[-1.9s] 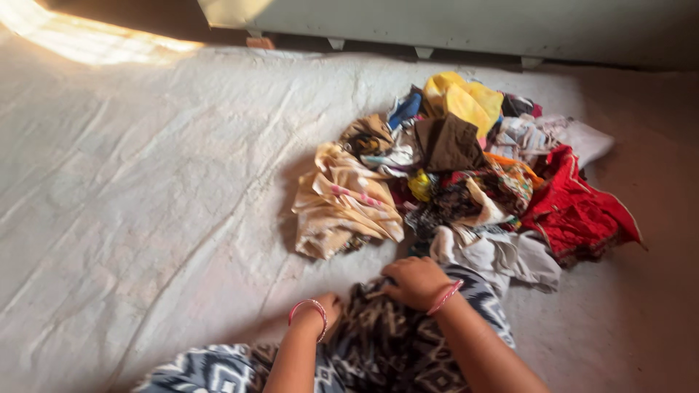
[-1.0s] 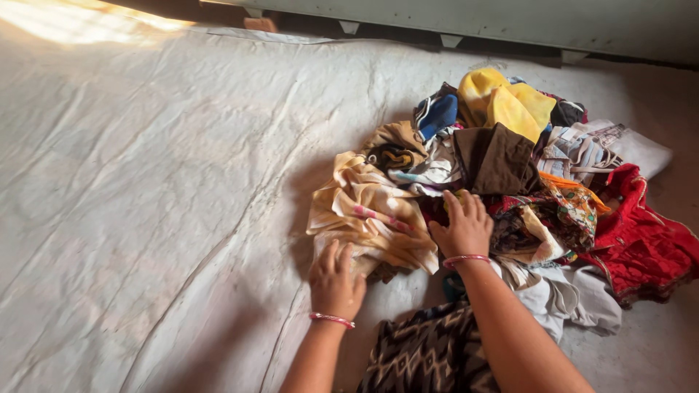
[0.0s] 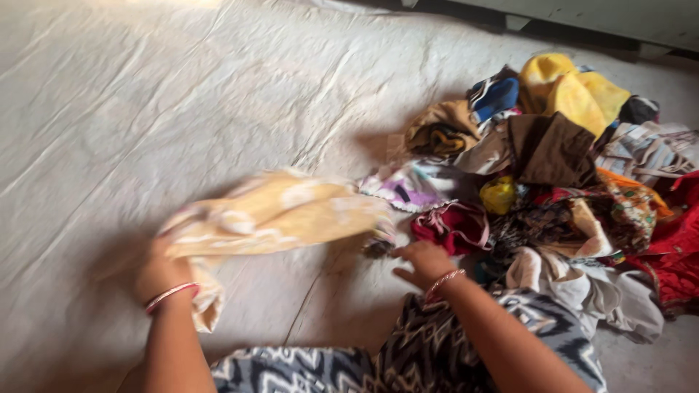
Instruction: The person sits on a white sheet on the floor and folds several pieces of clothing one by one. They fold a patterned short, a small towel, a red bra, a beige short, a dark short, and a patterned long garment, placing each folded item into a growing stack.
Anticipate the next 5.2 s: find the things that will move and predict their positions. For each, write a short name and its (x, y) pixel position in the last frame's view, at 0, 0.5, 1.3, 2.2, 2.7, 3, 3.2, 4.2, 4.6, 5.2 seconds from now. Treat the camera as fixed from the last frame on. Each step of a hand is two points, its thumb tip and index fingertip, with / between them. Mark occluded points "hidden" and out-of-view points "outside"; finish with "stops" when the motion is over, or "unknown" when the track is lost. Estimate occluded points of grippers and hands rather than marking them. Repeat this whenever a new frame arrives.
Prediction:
peach floral cloth: (257, 222) (210, 254) stops
green multicolored patterned cloth: (379, 242) (379, 242) (378, 266) (392, 258) (390, 252) (397, 260) (396, 262) (390, 252) (402, 248) (394, 251)
left hand: (181, 251)/(170, 240) (313, 254)/(308, 227) (377, 273)/(374, 243) (379, 285)/(369, 264) (306, 265)/(300, 261) (342, 279)/(325, 251) (400, 318)/(385, 265) (316, 244)/(341, 230) (358, 256)/(362, 238) (304, 240)/(303, 237)
right hand: (394, 274)/(392, 258) (382, 267)/(376, 252) (394, 252)/(394, 241) (403, 247)/(398, 241) (488, 226)/(486, 233) (460, 235)/(437, 225) (436, 234)/(402, 220) (356, 310)/(363, 285) (388, 267)/(382, 273) (492, 215)/(474, 218)

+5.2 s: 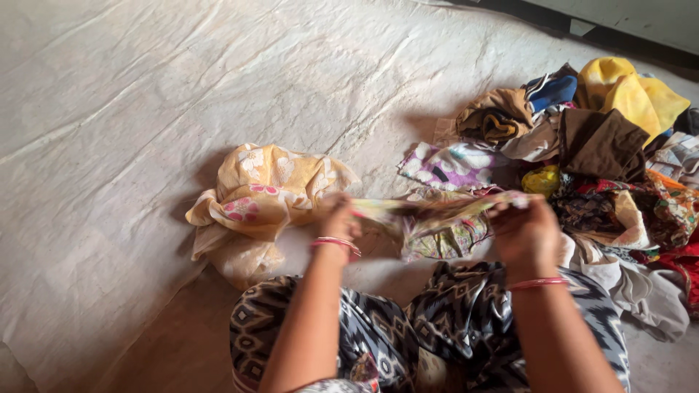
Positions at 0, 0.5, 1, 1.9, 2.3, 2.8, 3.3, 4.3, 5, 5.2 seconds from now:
peach floral cloth: (259, 204) (259, 204) (259, 204) (233, 203) (138, 259) stops
green multicolored patterned cloth: (435, 222) (412, 180) (407, 123) (378, 218) (390, 216) (364, 209) (356, 205) (317, 175) (307, 180) (309, 190)
left hand: (352, 198)/(350, 197) (250, 144)/(242, 139) (260, 70)/(250, 66) (254, 240)/(251, 217) (266, 216)/(254, 203) (335, 195)/(325, 176) (332, 236)/(330, 209) (224, 149)/(232, 157) (237, 265)/(238, 256) (255, 273)/(252, 265)
right hand: (538, 195)/(520, 196) (623, 135)/(598, 142) (611, 71)/(595, 78) (460, 193)/(469, 178) (484, 181)/(494, 172) (369, 198)/(371, 172) (373, 223)/(381, 198) (389, 159)/(386, 150) (388, 218)/(380, 213) (391, 235)/(380, 229)

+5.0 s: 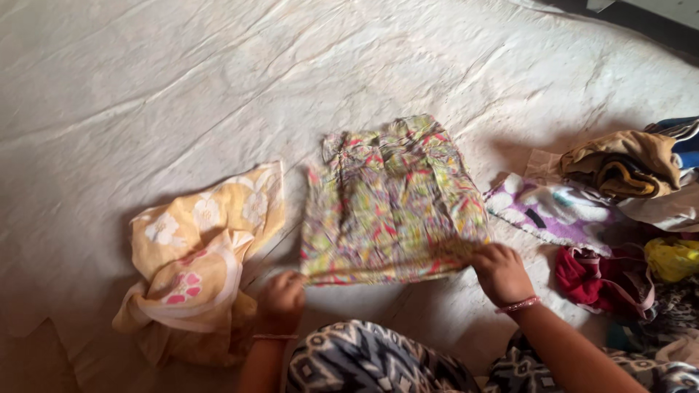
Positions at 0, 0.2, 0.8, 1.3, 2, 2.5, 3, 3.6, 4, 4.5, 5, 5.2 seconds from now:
green multicolored patterned cloth: (391, 204) (389, 214) (391, 225) (395, 227) (393, 233) (396, 241) (401, 238) (406, 247) (390, 242) (394, 245) (399, 245) (396, 263)
left hand: (301, 287)/(303, 277) (318, 298)/(315, 288) (351, 282)/(333, 252) (371, 289)/(362, 255) (320, 331)/(322, 325) (373, 278)/(363, 246) (353, 234)/(331, 213) (339, 215)/(315, 194) (362, 299)/(354, 264) (345, 348)/(345, 321) (302, 333)/(307, 329) (297, 324)/(300, 327)
right hand: (478, 266)/(469, 258) (475, 284)/(463, 273) (453, 270)/(463, 239) (395, 292)/(399, 257) (467, 300)/(466, 293) (389, 276)/(385, 246) (444, 220)/(462, 192) (460, 192)/(476, 168) (421, 287)/(417, 261) (483, 343)/(491, 305) (523, 332)/(524, 333) (533, 327)/(533, 333)

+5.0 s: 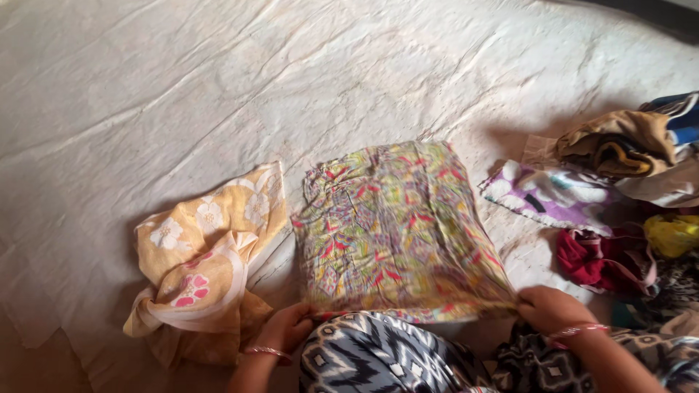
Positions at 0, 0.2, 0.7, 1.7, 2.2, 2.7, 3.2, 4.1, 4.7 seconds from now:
green multicolored patterned cloth: (395, 233) (392, 247) (393, 214) (379, 215) (360, 241) (372, 197) (376, 250) (375, 243) (393, 231)
left hand: (309, 321)/(314, 318) (304, 313)/(306, 316) (321, 203)/(307, 189) (366, 258)/(376, 284) (350, 264)/(351, 262) (341, 186)/(342, 179) (346, 285)/(340, 282) (375, 257)/(356, 226) (393, 281)/(394, 244)
right hand: (519, 306)/(521, 308) (529, 302)/(530, 307) (455, 186)/(455, 173) (395, 254)/(394, 243) (371, 225)/(385, 197) (419, 162)/(416, 164) (441, 270)/(436, 266) (392, 249)/(394, 222) (407, 256)/(413, 224)

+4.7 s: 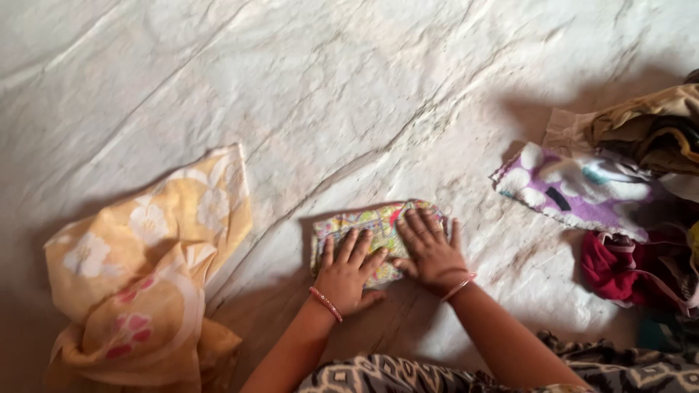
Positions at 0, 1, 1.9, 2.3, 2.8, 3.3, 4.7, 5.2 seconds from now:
green multicolored patterned cloth: (382, 240) (319, 215) stops
small purple and white towel: (576, 191) (462, 233) (483, 264) (495, 211) (441, 260) (433, 260) (430, 264) (431, 272)
left hand: (381, 288)/(382, 243) (475, 219)/(456, 231) (457, 237)/(467, 217) (436, 215)/(452, 210) (448, 264)/(440, 239) (426, 254)/(404, 235) (421, 261)/(403, 233) (414, 238)/(391, 212)
right hand: (398, 255)/(405, 215) (484, 231)/(474, 226) (498, 266)/(498, 241) (554, 242)/(548, 234) (451, 279)/(454, 248) (456, 254)/(464, 223) (436, 269)/(440, 234) (442, 239)/(457, 206)

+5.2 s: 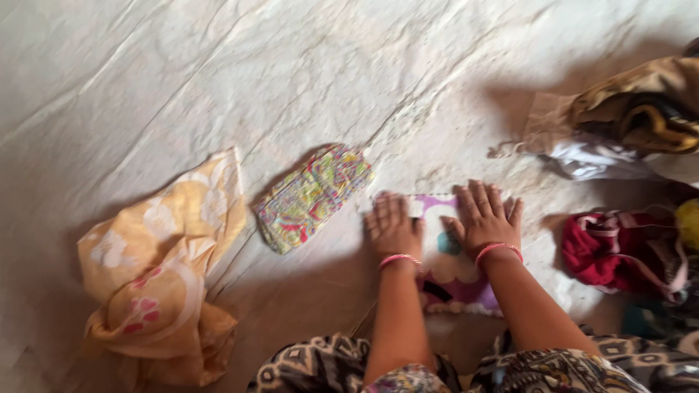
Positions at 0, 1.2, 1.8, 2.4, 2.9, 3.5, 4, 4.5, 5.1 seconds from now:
small purple and white towel: (442, 251) (494, 249) (462, 253) (427, 279) (388, 270) (311, 176) (327, 199) stops
red bra with pink straps: (623, 251) (623, 251) (623, 251) (623, 251) (623, 251) (623, 251) (634, 258) (495, 247) (474, 251)
left hand: (423, 218)/(401, 193) (405, 196)/(400, 196) (392, 186)/(378, 190) (434, 214)/(434, 198) (401, 205)/(397, 193) (288, 179)/(284, 171) (379, 181)/(372, 173) (437, 245)/(425, 225) (406, 209)/(399, 203)
right hand: (452, 219)/(467, 186) (549, 225)/(564, 192) (531, 187)/(527, 187) (460, 227)/(476, 182) (428, 218)/(439, 181) (329, 217)/(328, 180) (597, 258)/(615, 230) (516, 246)/(514, 228) (507, 260)/(520, 235)

